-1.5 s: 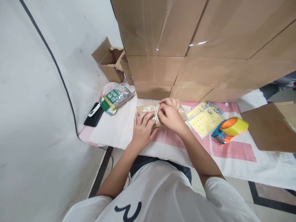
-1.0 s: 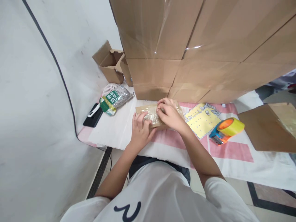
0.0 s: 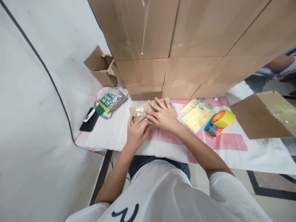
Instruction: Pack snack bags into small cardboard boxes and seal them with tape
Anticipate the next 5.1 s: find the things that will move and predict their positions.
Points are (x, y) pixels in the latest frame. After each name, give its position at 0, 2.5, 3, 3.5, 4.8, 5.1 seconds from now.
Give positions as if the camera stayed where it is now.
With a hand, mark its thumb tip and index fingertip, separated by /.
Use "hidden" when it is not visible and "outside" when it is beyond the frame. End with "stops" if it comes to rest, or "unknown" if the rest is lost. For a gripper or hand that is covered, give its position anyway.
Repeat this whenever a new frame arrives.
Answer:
small blue and white sticker: hidden hidden (205, 95) (199, 114) (198, 114) (197, 118)
left hand: (149, 125)/(150, 125) (140, 123)/(139, 115) (140, 123)/(139, 116) (199, 118)/(194, 115) (199, 114)/(197, 116) (197, 119)/(197, 117)

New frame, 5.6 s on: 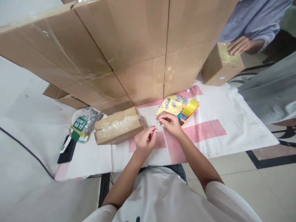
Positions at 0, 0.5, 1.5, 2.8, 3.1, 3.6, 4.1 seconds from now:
small blue and white sticker: (158, 121) (142, 119) (142, 121) (141, 120) (141, 120) (140, 120) hidden
left hand: (153, 131)/(155, 129) (105, 124)/(98, 117) (102, 123)/(99, 117) (107, 123)/(105, 118) stops
right hand: (159, 120)/(158, 121) (144, 118)/(142, 120) (143, 120)/(141, 119) (146, 125)/(140, 124) (146, 123)/(139, 120) (146, 124)/(139, 120) (143, 125)/(137, 118)

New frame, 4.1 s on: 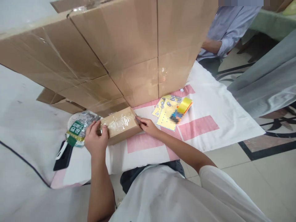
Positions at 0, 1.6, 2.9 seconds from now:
small taped cardboard box: (120, 125) (260, 115) (185, 79)
green and clear snack bag: (81, 127) (81, 127) (94, 127)
left hand: (104, 125)/(101, 121) (121, 139)/(126, 126) (85, 123)/(84, 126)
right hand: (141, 124)/(134, 118) (239, 120)/(294, 120) (193, 139)/(200, 131)

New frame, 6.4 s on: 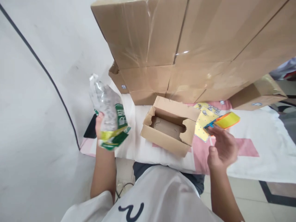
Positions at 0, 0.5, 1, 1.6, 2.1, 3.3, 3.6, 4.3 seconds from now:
small cardboard box with notched flaps: (169, 126) (167, 129) (165, 136) (164, 116) hidden (159, 110) (162, 111) (161, 110)
green and clear snack bag: hidden (196, 118) (172, 112) (224, 86) (159, 95) (154, 111) (163, 111) (163, 111)
right hand: (207, 150)/(220, 132) (195, 136)/(196, 122) (172, 126)/(172, 117) (192, 113)/(200, 100) (158, 105)/(160, 99) (165, 107)/(161, 102) unknown

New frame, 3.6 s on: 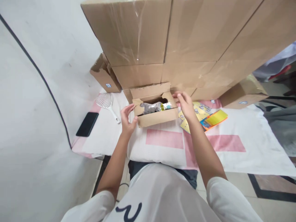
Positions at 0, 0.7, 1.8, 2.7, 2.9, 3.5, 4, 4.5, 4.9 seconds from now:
small cardboard box with notched flaps: (155, 108) (154, 107) (162, 120) (159, 118) stops
tape dispenser with yellow roll: (214, 120) (214, 120) (214, 120) (214, 120) (214, 120) (214, 120) (214, 123) (205, 122) (211, 124)
left hand: (136, 117)/(130, 106) (145, 121)/(134, 104) (152, 117)/(152, 113) (171, 129)/(173, 120) (171, 129)/(172, 120) (169, 130)/(169, 119) (168, 131)/(171, 121) (172, 130)/(174, 123) (200, 137)/(198, 129)

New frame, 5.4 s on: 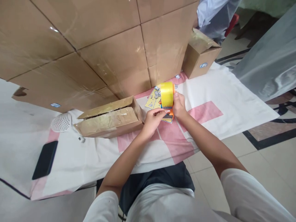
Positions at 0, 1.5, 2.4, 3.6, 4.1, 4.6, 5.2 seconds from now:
tape dispenser with yellow roll: (166, 101) (161, 102) (164, 102) (172, 99) (175, 99) (173, 103) (169, 102)
left hand: (168, 111)/(169, 112) (172, 117)/(169, 116) (169, 117)/(168, 117) (175, 125)/(174, 125) (176, 125)/(170, 131) (176, 129)/(174, 135) (171, 121)/(172, 124)

